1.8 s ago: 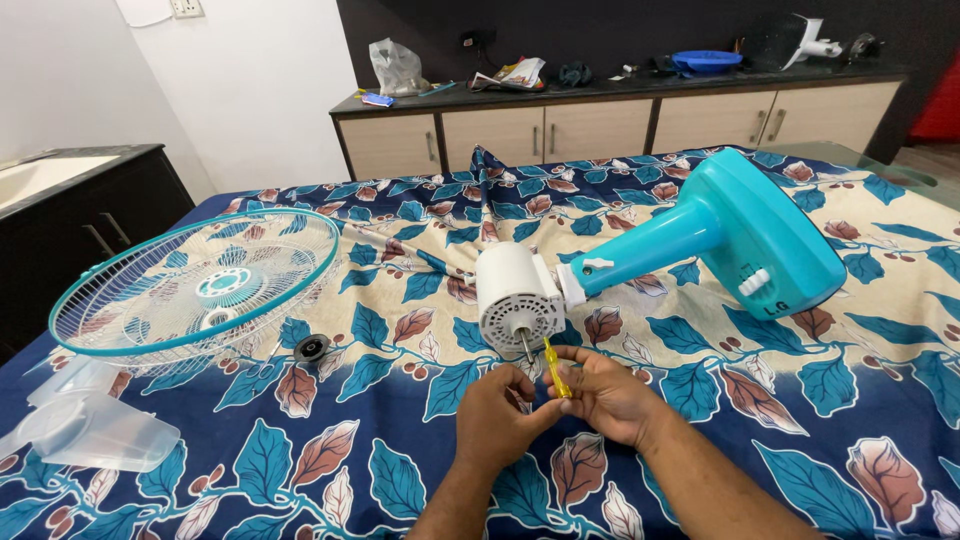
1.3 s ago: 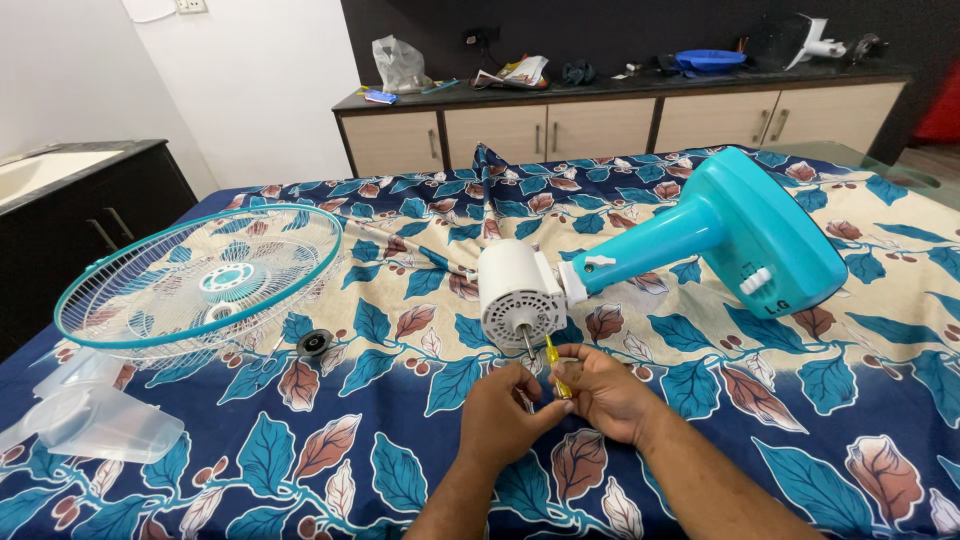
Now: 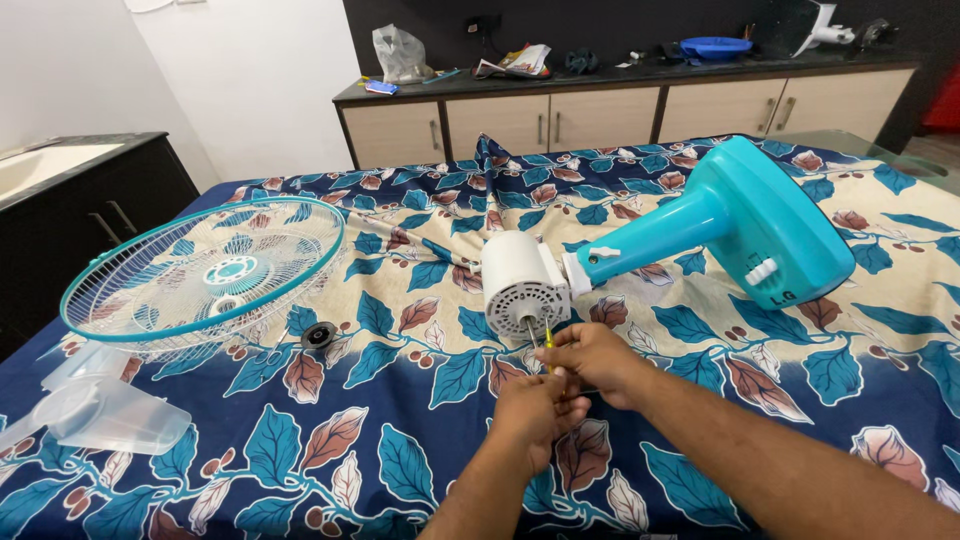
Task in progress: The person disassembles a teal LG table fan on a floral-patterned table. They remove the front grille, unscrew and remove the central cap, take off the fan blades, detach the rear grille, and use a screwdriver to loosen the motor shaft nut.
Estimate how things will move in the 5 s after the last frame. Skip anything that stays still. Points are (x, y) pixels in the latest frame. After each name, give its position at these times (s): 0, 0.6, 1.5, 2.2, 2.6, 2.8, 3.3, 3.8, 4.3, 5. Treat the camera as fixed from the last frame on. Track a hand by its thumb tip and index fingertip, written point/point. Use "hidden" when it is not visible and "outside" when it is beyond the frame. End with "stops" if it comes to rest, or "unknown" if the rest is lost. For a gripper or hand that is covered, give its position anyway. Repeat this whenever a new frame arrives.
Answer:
left hand: (561, 373)/(574, 380) (545, 369)/(554, 388) (556, 368)/(563, 351) (560, 371)/(570, 368) (570, 379)/(582, 390) (564, 372)/(578, 380) (565, 373)/(579, 379) (557, 374)/(571, 379) stops
right hand: (543, 353)/(548, 350) (553, 359)/(549, 351) (563, 342)/(540, 351) (563, 343)/(548, 351) (560, 349)/(543, 351) (554, 346)/(539, 356) stops

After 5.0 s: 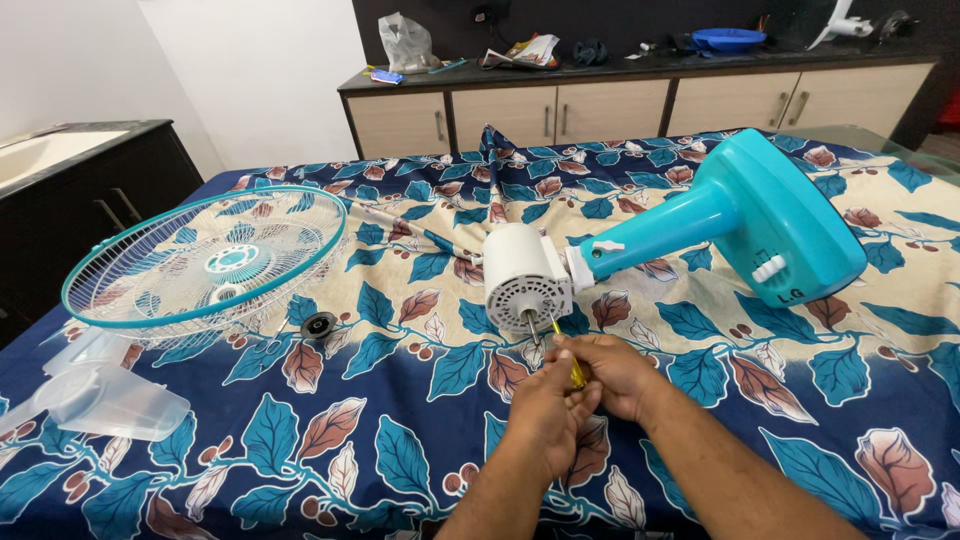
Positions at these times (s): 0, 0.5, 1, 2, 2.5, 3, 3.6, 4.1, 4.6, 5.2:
yellow screwdriver: (567, 354) (565, 356) (565, 357) (560, 351) (561, 352) (562, 351) (565, 351) (560, 350) (456, 332) (439, 344)
left hand: (566, 361)/(577, 364) (563, 361)/(576, 363) (560, 362)/(576, 364) (556, 364)/(571, 364) (558, 363)/(572, 361) (559, 364)/(574, 361) (561, 362)/(577, 363) (552, 361)/(569, 358) (443, 349)/(449, 337) (444, 356)/(428, 348)
right hand: (560, 333)/(551, 357) (563, 337)/(554, 357) (561, 341)/(550, 358) (562, 338)/(551, 358) (567, 338)/(553, 358) (563, 336)/(552, 356) (560, 335)/(551, 355) (570, 322)/(556, 346) (561, 315)/(559, 319) (551, 299)/(550, 304)

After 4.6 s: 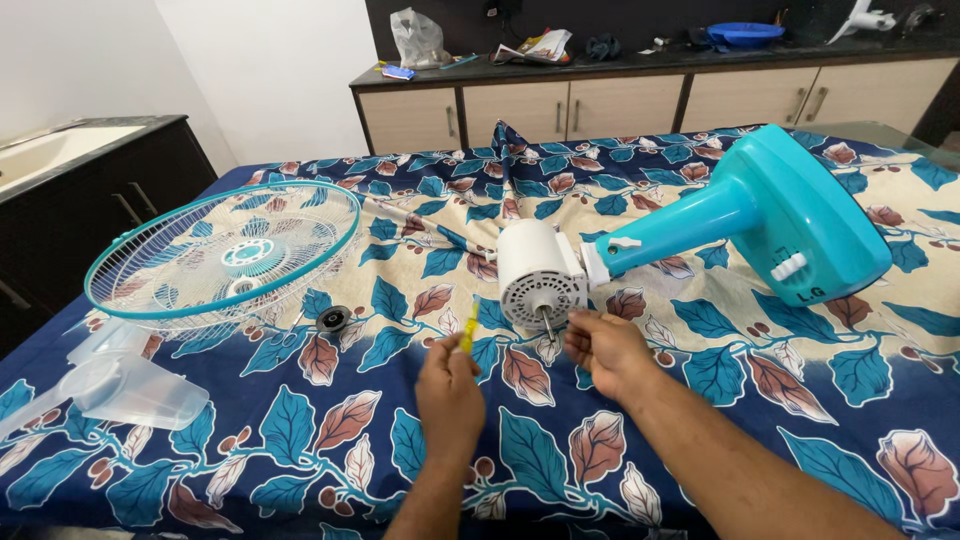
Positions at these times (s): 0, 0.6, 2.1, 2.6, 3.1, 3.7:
yellow screwdriver: (470, 330) (452, 343) stops
small metal screw: hidden (558, 297) (559, 292) (572, 315) (506, 350) hidden
left hand: (456, 347)/(462, 335) (456, 354)/(441, 346) (457, 359)/(445, 355) (458, 358)/(440, 349) (492, 364)/(497, 354) (443, 346)/(440, 343)
right hand: (575, 314)/(573, 318) (564, 298)/(563, 303) (557, 292)/(561, 307) (574, 313)/(573, 323) (512, 377)/(522, 372) (501, 391)/(506, 381)

